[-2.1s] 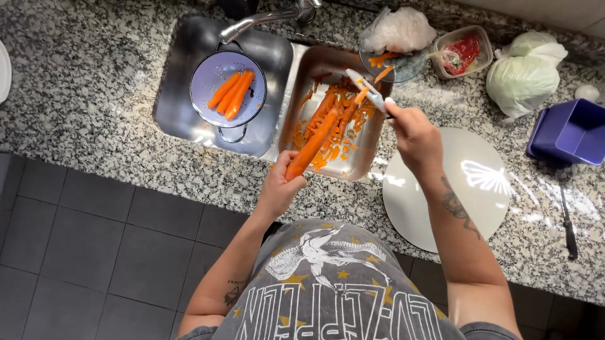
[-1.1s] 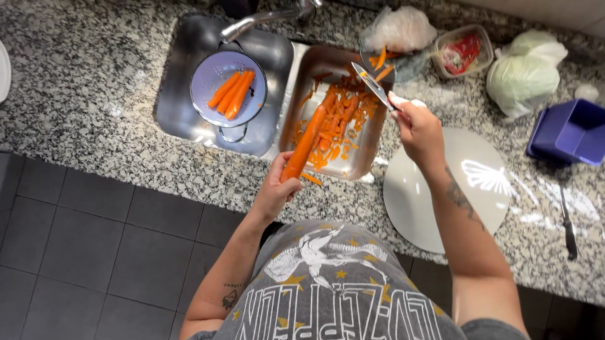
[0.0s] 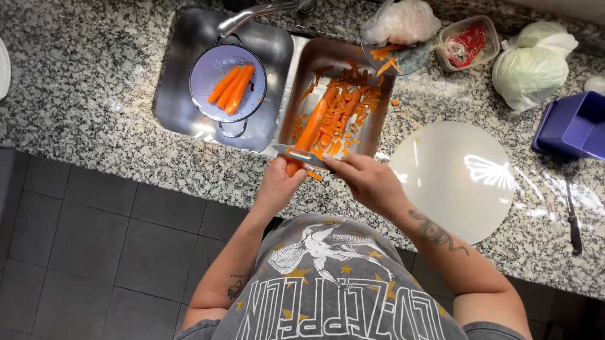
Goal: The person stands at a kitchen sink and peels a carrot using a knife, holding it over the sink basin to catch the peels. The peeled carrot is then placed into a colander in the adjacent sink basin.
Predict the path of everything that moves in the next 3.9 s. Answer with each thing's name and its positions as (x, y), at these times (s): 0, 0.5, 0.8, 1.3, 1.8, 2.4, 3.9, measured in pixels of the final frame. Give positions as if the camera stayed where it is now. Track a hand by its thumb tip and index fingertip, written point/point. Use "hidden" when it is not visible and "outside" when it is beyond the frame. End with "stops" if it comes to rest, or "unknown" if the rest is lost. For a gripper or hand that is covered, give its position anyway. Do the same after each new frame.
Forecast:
black-handled peeler knife with slotted blade: (321, 163) (359, 122) (326, 168) (381, 106) (333, 150) (340, 140) (338, 142)
left hand: (307, 175)/(302, 162) (306, 165)/(303, 153) (310, 171)/(305, 148) (304, 174)/(292, 145) (309, 173)/(301, 150) (307, 170)/(300, 146) (311, 168)/(305, 152)
right hand: (342, 171)/(326, 160) (376, 137)/(367, 123) (347, 176)/(331, 165) (391, 123)/(389, 113) (354, 163)/(339, 153) (357, 152)/(345, 141) (354, 157)/(342, 143)

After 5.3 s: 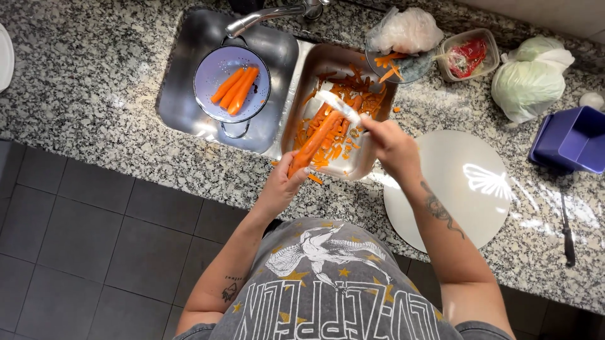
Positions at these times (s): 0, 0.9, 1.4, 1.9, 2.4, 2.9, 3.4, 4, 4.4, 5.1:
long orange carrot: (314, 144) (310, 141) (312, 143) (327, 154) (330, 159) (322, 150) (276, 142) (307, 142) (317, 144) (296, 137)
black-handled peeler knife with slotted blade: (356, 119) (380, 113) (362, 123) (369, 134) (366, 148) (361, 152) (363, 138) (353, 138) (360, 121) (367, 108)
left hand: (309, 173)/(308, 160) (297, 164)/(305, 150) (296, 163)/(309, 151) (301, 177)/(312, 156) (304, 181)/(316, 159) (313, 179)/(312, 147) (256, 126)/(271, 117) (308, 153)/(307, 137) (313, 162)/(317, 151) (289, 156)/(289, 141)
right hand: (376, 139)/(362, 121) (386, 126)/(386, 121) (376, 137)/(367, 124) (361, 149)/(361, 133) (366, 134)/(361, 150) (364, 125)/(360, 153) (344, 143)/(363, 145) (362, 152)/(362, 134) (372, 138)/(365, 125) (372, 123)/(370, 106)

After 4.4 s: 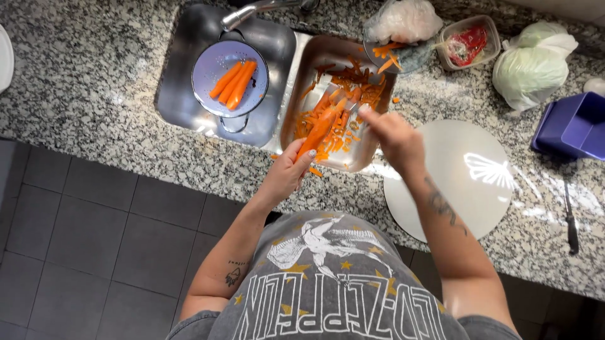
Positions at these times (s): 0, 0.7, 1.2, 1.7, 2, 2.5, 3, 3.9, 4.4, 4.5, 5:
long orange carrot: (316, 135) (294, 128) (302, 141) (310, 138) (319, 135) (313, 129) (307, 128) (302, 134) (303, 126) (306, 125) (301, 132)
black-handled peeler knife with slotted blade: (359, 111) (366, 98) (336, 132) (350, 127) (386, 105) (373, 98) (383, 93) (333, 134) (369, 99) (358, 106) (354, 114)
left hand: (312, 153)/(316, 143) (288, 147)/(288, 133) (301, 150)/(308, 140) (305, 152)/(311, 141) (306, 149)/(315, 144) (307, 147)/(312, 133) (302, 147)/(306, 137) (292, 139)/(304, 139) (291, 138)/(302, 136) (295, 140)/(302, 136) (287, 137)/(305, 139)
right hand: (371, 128)/(364, 115) (371, 113)/(369, 95) (352, 150)/(342, 136) (367, 146)/(358, 127) (388, 122)/(385, 106) (388, 120)/(375, 101) (391, 112)/(385, 93) (350, 152)/(335, 135) (375, 120)/(371, 100) (368, 127)/(362, 107) (368, 135)/(359, 117)

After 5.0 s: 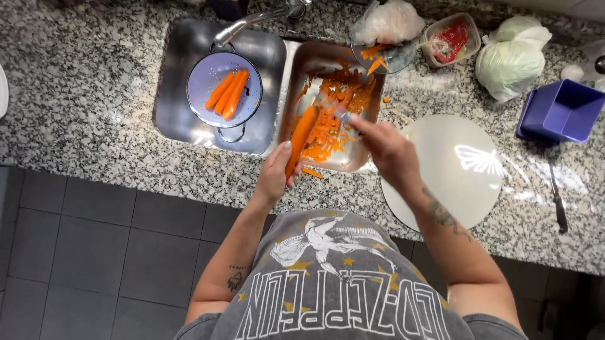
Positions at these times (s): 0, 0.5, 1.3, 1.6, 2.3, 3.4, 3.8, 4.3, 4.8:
long orange carrot: (300, 140) (300, 142) (300, 141) (303, 141) (281, 153) (287, 151) (309, 151) (304, 150) (299, 156)
black-handled peeler knife with slotted blade: (349, 119) (371, 99) (342, 125) (323, 143) (362, 108) (343, 148) (333, 157) (332, 150) (347, 132)
left hand: (287, 146)/(303, 146) (286, 148)/(302, 148) (290, 148)/(301, 146) (289, 151)/(302, 147) (269, 158)/(284, 162) (275, 154)/(288, 152) (295, 156)/(307, 150) stops
right hand: (363, 138)/(353, 122) (377, 115)/(373, 97) (356, 142)/(343, 126) (341, 158)/(325, 145) (365, 123)/(365, 107) (344, 161)/(347, 140) (342, 170)/(329, 154) (345, 166)/(336, 149) (360, 151)/(353, 132)

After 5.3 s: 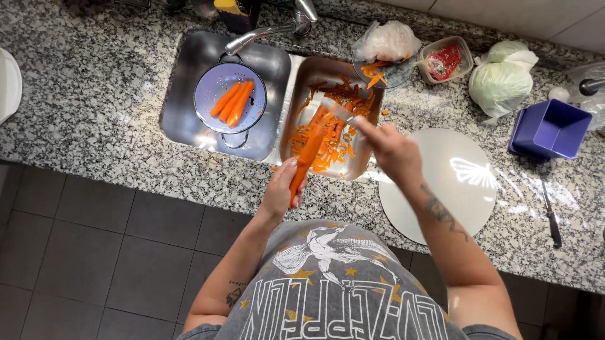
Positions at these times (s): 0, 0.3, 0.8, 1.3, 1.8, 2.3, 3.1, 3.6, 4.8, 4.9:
long orange carrot: (306, 161) (307, 158) (305, 165) (322, 164) (325, 171) (304, 146) (261, 129) (225, 100) stops
black-handled peeler knife with slotted blade: (354, 121) (344, 138) (341, 143) (358, 140) (348, 152) (358, 130) (361, 146) (372, 140) (345, 148) (343, 149)
thick orange carrot: (322, 111) (322, 111) (322, 111) (322, 111) (322, 111) (322, 111) (322, 111) (322, 111) (323, 143) (325, 153)
left hand: (293, 164)/(306, 158) (294, 161)/(306, 155) (296, 159)/(314, 161) (315, 170)/(323, 166) (322, 172)/(314, 191) (287, 144)/(306, 145) (260, 140)/(254, 135) (315, 118)/(312, 113) (311, 158)/(314, 143) (313, 173)/(316, 152)
right hand: (369, 139)/(358, 119) (356, 156)/(348, 137) (351, 160)/(345, 142) (351, 157)/(351, 151) (344, 158)/(343, 161) (340, 139)/(357, 134) (367, 160)/(367, 139) (370, 148)/(372, 136) (351, 158)/(350, 141) (350, 159)/(348, 143)

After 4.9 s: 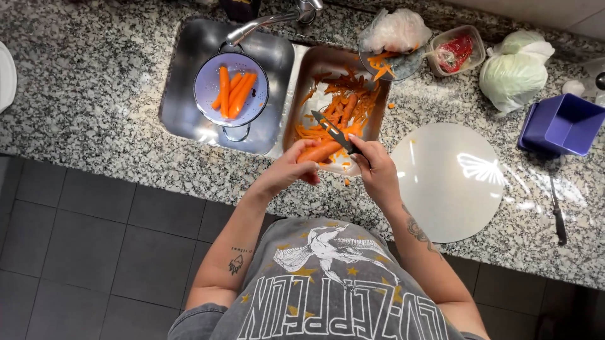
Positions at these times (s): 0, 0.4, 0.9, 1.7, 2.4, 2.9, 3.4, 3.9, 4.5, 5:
black-handled peeler knife with slotted blade: (346, 144) (342, 157) (381, 94) (383, 113) (330, 146) (349, 122) (365, 117) (381, 103) (333, 144) (329, 145)
thick orange carrot: (328, 147) (323, 130) (308, 131) (311, 140) (307, 128) (302, 138) (300, 138) (304, 139) (304, 128) (305, 132)
left hand: (315, 168)/(319, 146) (324, 164)/(322, 144) (311, 169)/(306, 147) (310, 166)/(308, 149) (306, 163)/(297, 136) (301, 169)/(293, 142) (299, 169)/(291, 141) (302, 171)/(294, 142) (305, 164)/(294, 138) (306, 164)/(296, 138)
right hand: (353, 154)/(352, 137) (344, 169)/(343, 153) (384, 103)/(386, 96) (387, 124)/(389, 113) (340, 155)/(333, 139) (358, 138)/(353, 126) (369, 127)/(369, 113) (385, 113)/(386, 105) (342, 156)/(334, 144) (337, 156)/(331, 144)

